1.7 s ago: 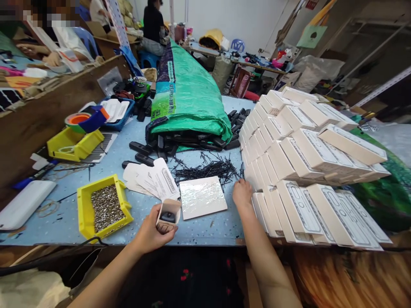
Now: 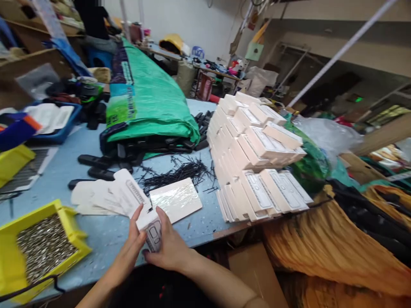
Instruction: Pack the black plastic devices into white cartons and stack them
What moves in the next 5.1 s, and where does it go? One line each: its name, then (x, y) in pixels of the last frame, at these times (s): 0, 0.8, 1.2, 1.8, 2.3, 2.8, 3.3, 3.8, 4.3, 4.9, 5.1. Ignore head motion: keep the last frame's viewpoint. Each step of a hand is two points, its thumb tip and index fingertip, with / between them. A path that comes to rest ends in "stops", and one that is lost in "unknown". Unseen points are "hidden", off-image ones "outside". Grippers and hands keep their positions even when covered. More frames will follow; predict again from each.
white carton: (150, 229) (308, 194) hidden hidden hidden hidden hidden hidden hidden hidden hidden
black plastic device: hidden hidden (122, 155) (118, 156) (166, 202) (179, 199) (177, 204) (174, 209) (191, 192) (177, 195) (177, 195)
white carton: (132, 190) (132, 190) (132, 190) (132, 190) (132, 190) (132, 190) (132, 190) (132, 190) (132, 212) (132, 253) (130, 234)
left hand: (146, 222)/(139, 203) (61, 234)/(62, 230) (58, 238)/(63, 242) (52, 238)/(60, 234) (136, 223)/(137, 223) (130, 220)/(131, 217) (149, 222)/(143, 220) (158, 227)/(150, 230) (129, 210)/(140, 204) (145, 267)/(147, 224) (142, 253)/(141, 219)
right hand: (147, 257)/(157, 207) (207, 196)/(202, 189) (126, 166)/(128, 162) (112, 178)/(111, 165) (168, 192)/(169, 189) (172, 202)/(177, 192) (182, 192)/(184, 190) (177, 194)/(179, 196) (186, 184)/(190, 182) (140, 254)/(145, 247) (151, 233)/(154, 232)

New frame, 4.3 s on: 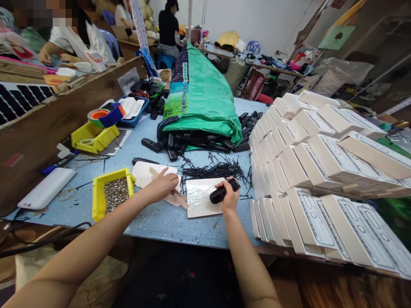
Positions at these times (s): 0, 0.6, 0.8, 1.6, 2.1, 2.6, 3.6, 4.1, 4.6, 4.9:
black plastic device: (224, 191) (212, 191) (212, 191) (212, 192) (191, 199) (192, 212) hidden hidden hidden hidden
white carton: (172, 193) (171, 228) (173, 211) (166, 223) (163, 201) (188, 213) (171, 207) (174, 208) (330, 214) hidden
left hand: (169, 190)/(177, 188) (175, 243)/(181, 207) (175, 231)/(178, 201) (170, 205)/(167, 189) (157, 197)/(163, 193) (183, 223)/(179, 199) (178, 217)/(177, 196) (182, 215)/(174, 188) (150, 189)/(142, 178) (126, 197)/(128, 195)
right hand: (221, 182)/(224, 181) (174, 231)/(178, 227) (186, 216)/(188, 217) (213, 203)/(201, 195) (191, 202)/(202, 193) (211, 202)/(208, 192) (183, 201)/(184, 200) (176, 204)/(172, 197) (306, 225)/(321, 202) (232, 194)/(230, 184)

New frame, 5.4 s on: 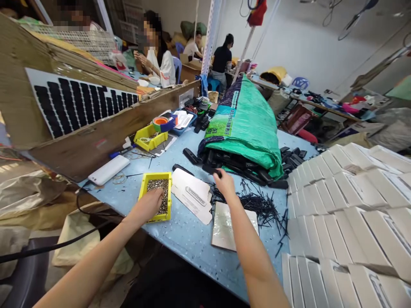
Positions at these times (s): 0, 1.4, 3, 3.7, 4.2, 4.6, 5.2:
black plastic device: (213, 170) (246, 235) (252, 226) (252, 226) (241, 239) (218, 240) (215, 232)
white carton: (192, 193) (198, 199) (228, 244) (199, 255) (206, 224) (221, 247) (215, 234)
left hand: (161, 195)/(163, 198) (192, 211)/(202, 199) (213, 253)/(218, 231) (214, 245)/(208, 211) (199, 216)/(204, 215) (210, 252)/(211, 224) (212, 244)/(213, 213)
right hand: (215, 177)/(216, 176) (246, 232)/(248, 233) (235, 258)/(233, 248) (231, 246)/(223, 225) (236, 242)/(251, 234) (244, 238)/(244, 226) (249, 227)/(248, 219)

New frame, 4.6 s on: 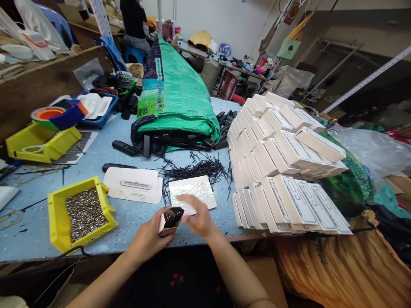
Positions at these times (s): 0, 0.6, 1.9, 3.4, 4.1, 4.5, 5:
white carton: (170, 222) (169, 213) (403, 228) hidden hidden hidden hidden
black plastic device: hidden hidden hidden (170, 188) (186, 197) (187, 200) (191, 197)
left hand: (168, 231)/(163, 207) (171, 222)/(164, 195) (154, 210)/(148, 197) (104, 211)/(109, 207) (170, 213)/(161, 210) (170, 214)/(164, 213) (172, 212)/(175, 216)
right hand: (190, 202)/(189, 193) (195, 191)/(194, 185) (370, 232)/(403, 220) (168, 178)/(164, 179) (191, 185)/(193, 186) (191, 189)/(194, 189) (195, 187)/(196, 188)

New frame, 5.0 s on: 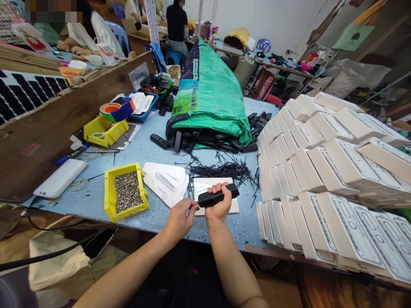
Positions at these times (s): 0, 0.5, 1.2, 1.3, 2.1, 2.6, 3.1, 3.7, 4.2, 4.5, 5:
black plastic device: (218, 196) (222, 196) (224, 196) (223, 197) (223, 198) (225, 197) (225, 197) (225, 197) (223, 197) (226, 197) (189, 205)
white carton: (166, 182) (169, 185) (169, 189) (169, 189) (171, 187) (183, 199) (173, 219) (191, 211) (177, 220) (183, 198) (189, 207)
left hand: (197, 206)/(199, 210) (165, 195)/(178, 184) (158, 192)/(163, 191) (159, 188)/(159, 190) (168, 193)/(177, 177) (188, 211)/(197, 199) (186, 220)/(192, 212) (197, 224)/(191, 189) (182, 200)/(178, 183) (172, 190)/(177, 187) (194, 216)/(186, 194)
right hand: (222, 187)/(223, 188) (221, 191)/(225, 191) (224, 186)/(229, 181) (225, 186)/(230, 180) (225, 187)/(226, 183) (196, 201)/(197, 186) (183, 215)/(185, 208) (197, 214)/(187, 200) (224, 205)/(212, 196) (222, 199)/(230, 187) (236, 186)/(233, 186)

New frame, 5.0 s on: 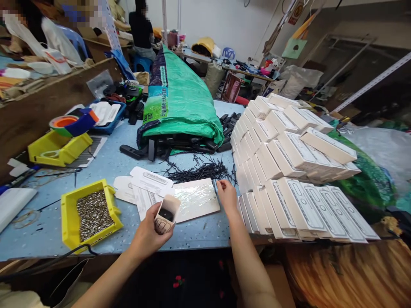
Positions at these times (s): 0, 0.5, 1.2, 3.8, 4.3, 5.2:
white carton: (166, 216) (168, 215) (170, 212) (407, 224) outside outside
right hand: (214, 186)/(212, 187) (225, 195)/(222, 194) (199, 188)/(195, 187) (367, 215)/(365, 204) (364, 213)/(361, 201) unknown

